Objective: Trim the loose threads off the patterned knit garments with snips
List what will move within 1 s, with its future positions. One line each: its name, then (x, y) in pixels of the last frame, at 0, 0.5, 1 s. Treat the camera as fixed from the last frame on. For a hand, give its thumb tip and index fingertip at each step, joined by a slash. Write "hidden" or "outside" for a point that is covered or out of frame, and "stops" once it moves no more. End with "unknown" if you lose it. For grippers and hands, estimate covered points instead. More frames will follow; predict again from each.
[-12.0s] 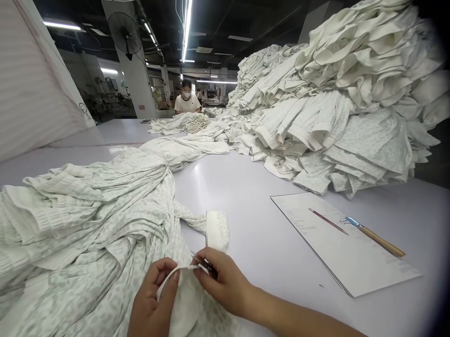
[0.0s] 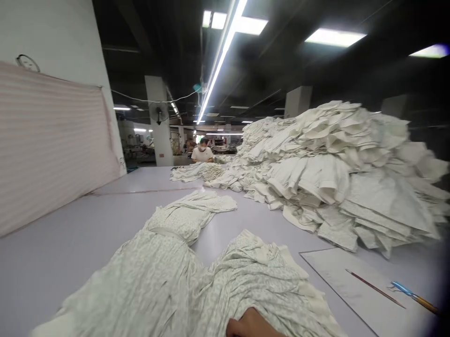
black thread snips: hidden (195, 332) (183, 325)
green-patterned white knit garment: (172, 290) outside (150, 318)
right hand: outside outside outside/(171, 333)

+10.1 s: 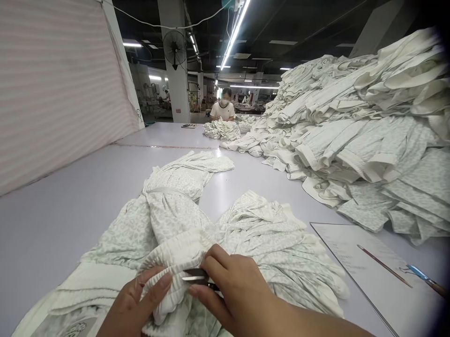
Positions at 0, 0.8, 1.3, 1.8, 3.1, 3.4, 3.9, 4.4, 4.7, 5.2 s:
black thread snips: (199, 278) (193, 278) (196, 289) (191, 302) (244, 227) (197, 243) (186, 249) (178, 252) (216, 260) (210, 282)
green-patterned white knit garment: (177, 253) (177, 252) (178, 255) (178, 253) (186, 241) (151, 224) (257, 235) stops
green-patterned knit garment with patch: (105, 267) (105, 267) (105, 267) (105, 267) (105, 267) (105, 267) (105, 267) (140, 257) (180, 246) (173, 256)
right hand: (193, 288)/(203, 282) (190, 286)/(205, 281) (192, 301)/(205, 293) (186, 316)/(202, 304) (227, 234)/(239, 242) (178, 268)/(160, 221) (226, 175)/(225, 173) (152, 269)/(151, 237) (208, 276)/(195, 251) (209, 310)/(194, 284)

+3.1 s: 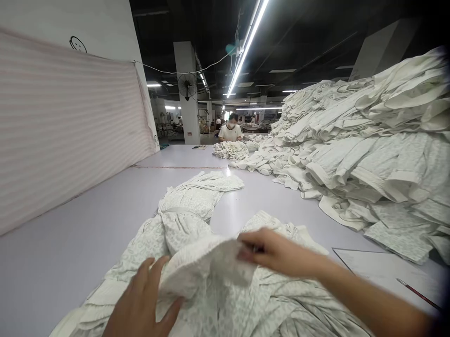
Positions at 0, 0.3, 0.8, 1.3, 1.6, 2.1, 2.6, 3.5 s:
black thread snips: (255, 248) (212, 260) (202, 266) (194, 270) (229, 280) (224, 306) (194, 310) (209, 277)
green-patterned white knit garment: (200, 260) (172, 241) (268, 258) stops
green-patterned knit garment with patch: (123, 276) (123, 276) (123, 276) (161, 273) (195, 265) (189, 275) (183, 264) (186, 271)
left hand: (182, 288)/(175, 266) (170, 261)/(178, 245) (112, 274)/(104, 277) (146, 249)/(149, 243) (183, 275)/(181, 258) (168, 282)/(162, 261) (171, 282)/(159, 279) (171, 266)/(171, 264)
right hand: (239, 254)/(251, 263) (196, 282)/(181, 238) (236, 196)/(236, 193) (171, 286)/(170, 254) (222, 298)/(209, 270) outside/(209, 306) (174, 324)/(173, 318) (195, 286)/(202, 278)

